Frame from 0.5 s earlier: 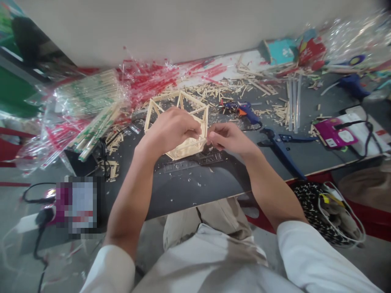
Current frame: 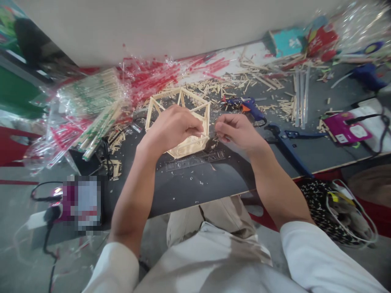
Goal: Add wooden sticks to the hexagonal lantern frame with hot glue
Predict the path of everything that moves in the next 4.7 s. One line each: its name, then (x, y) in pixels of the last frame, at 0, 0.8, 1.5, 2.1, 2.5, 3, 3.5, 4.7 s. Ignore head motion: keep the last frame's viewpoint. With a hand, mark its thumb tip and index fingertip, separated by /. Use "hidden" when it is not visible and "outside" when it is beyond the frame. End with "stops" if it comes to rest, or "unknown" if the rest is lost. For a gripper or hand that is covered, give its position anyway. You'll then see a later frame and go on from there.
blue hot glue gun with orange trigger: (247, 106) (247, 106) (247, 106) (247, 106) (247, 106) (247, 106) (247, 106) (228, 36)
short wooden stick: (200, 133) (193, 127) (188, 125) (191, 127) (190, 126) (196, 129) (200, 132) (155, 107)
left hand: (202, 130)/(200, 135) (196, 128)/(212, 112) (178, 116)/(178, 109) (179, 115)/(176, 121) (175, 114)/(176, 121) (193, 124)/(194, 131) (194, 125)/(194, 132) (142, 106)/(143, 104)
right hand: (214, 124)/(221, 133) (202, 140)/(198, 133) (201, 144)/(199, 136) (202, 143)/(203, 137) (202, 142)/(203, 138) (202, 144)/(202, 137) (242, 103)/(244, 101) (233, 69)/(245, 54)

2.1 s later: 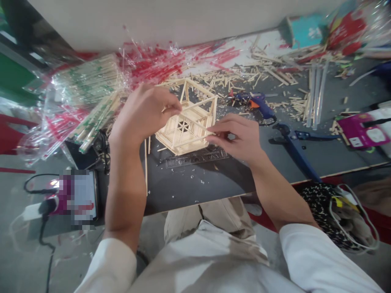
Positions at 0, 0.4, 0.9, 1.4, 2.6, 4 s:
blue hot glue gun with orange trigger: (257, 103) (257, 103) (257, 103) (257, 103) (259, 8) (207, 65)
short wooden stick: (194, 122) (193, 121) (200, 125) (204, 129) (155, 98) (165, 102)
left hand: (182, 109)/(179, 115) (177, 107)/(178, 115) (197, 119)/(197, 127) (198, 120)/(197, 128) (141, 97)/(142, 94) (151, 100)/(151, 102)
right hand: (206, 141)/(207, 134) (206, 140)/(207, 135) (205, 141)/(206, 134) (252, 97)/(254, 96) (246, 57)/(263, 38) (218, 87)/(223, 79)

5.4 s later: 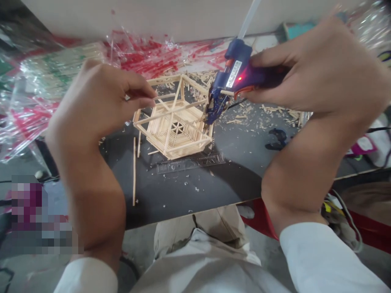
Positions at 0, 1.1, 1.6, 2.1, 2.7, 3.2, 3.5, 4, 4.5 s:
blue hot glue gun with orange trigger: (235, 75) (245, 67) (219, 62) (217, 67) (217, 68) (216, 64) (214, 65) (218, 60) (258, 88)
short wooden stick: (165, 107) (165, 107) (163, 107) (162, 106) (162, 106) (162, 105) (163, 106) (173, 92) hidden
left hand: (154, 98)/(155, 101) (156, 101)/(157, 104) (154, 101)/(156, 104) (156, 100)/(157, 102) (155, 99)/(153, 104) (159, 99)/(156, 101) (158, 96)/(159, 101) (165, 88)/(174, 96) (194, 114)/(190, 127)
right hand: (227, 99)/(261, 84) (242, 94)/(249, 81) (224, 88)/(235, 81) (220, 90)/(233, 86) (219, 90)/(228, 86) (220, 89)/(226, 83) (219, 88)/(225, 85) (216, 92)/(223, 76) (252, 101)/(259, 92)

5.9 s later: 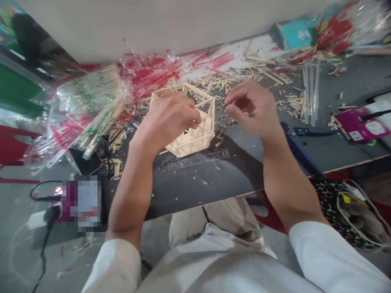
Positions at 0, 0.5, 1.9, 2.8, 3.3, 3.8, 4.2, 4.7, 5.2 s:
right hand: (224, 110)/(225, 106) (209, 142)/(201, 124) (214, 132)/(199, 128) (213, 135)/(200, 130) (212, 136)/(201, 132) (211, 139)/(200, 130) (208, 144)/(200, 132) (208, 139)/(200, 132) (215, 123)/(206, 112)

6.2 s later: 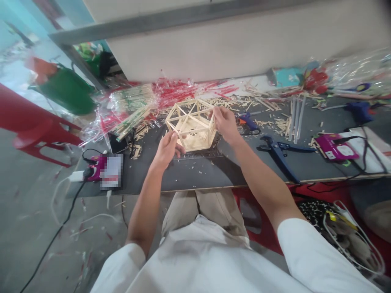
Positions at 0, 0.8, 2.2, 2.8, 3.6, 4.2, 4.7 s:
long wooden stick: (159, 157) (159, 157) (159, 157) (157, 157) (220, 144) (226, 152) (228, 156)
left hand: (180, 132)/(181, 136) (187, 107)/(185, 113) (163, 133)/(160, 138) (156, 162)/(152, 166) (192, 164)/(193, 164) (196, 170)/(200, 170) (191, 166)/(191, 178)

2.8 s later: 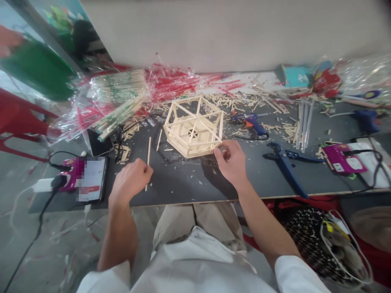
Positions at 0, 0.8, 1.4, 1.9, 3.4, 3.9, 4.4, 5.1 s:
long wooden stick: (148, 163) (226, 152) (228, 159) (231, 163) (188, 139) (191, 139) (191, 141) (187, 151)
left hand: (147, 169)/(143, 175) (191, 173)/(192, 173) (196, 181)/(200, 181) (191, 177)/(190, 190) (177, 167)/(178, 163) (182, 164)/(184, 164) (184, 164)/(187, 167) (186, 149)/(192, 158)
right hand: (216, 148)/(217, 148) (233, 138)/(230, 140) (222, 157)/(220, 158) (229, 167)/(223, 170) (199, 116)/(198, 121) (199, 118)/(198, 122) (195, 119)/(197, 123) (197, 120)/(195, 123)

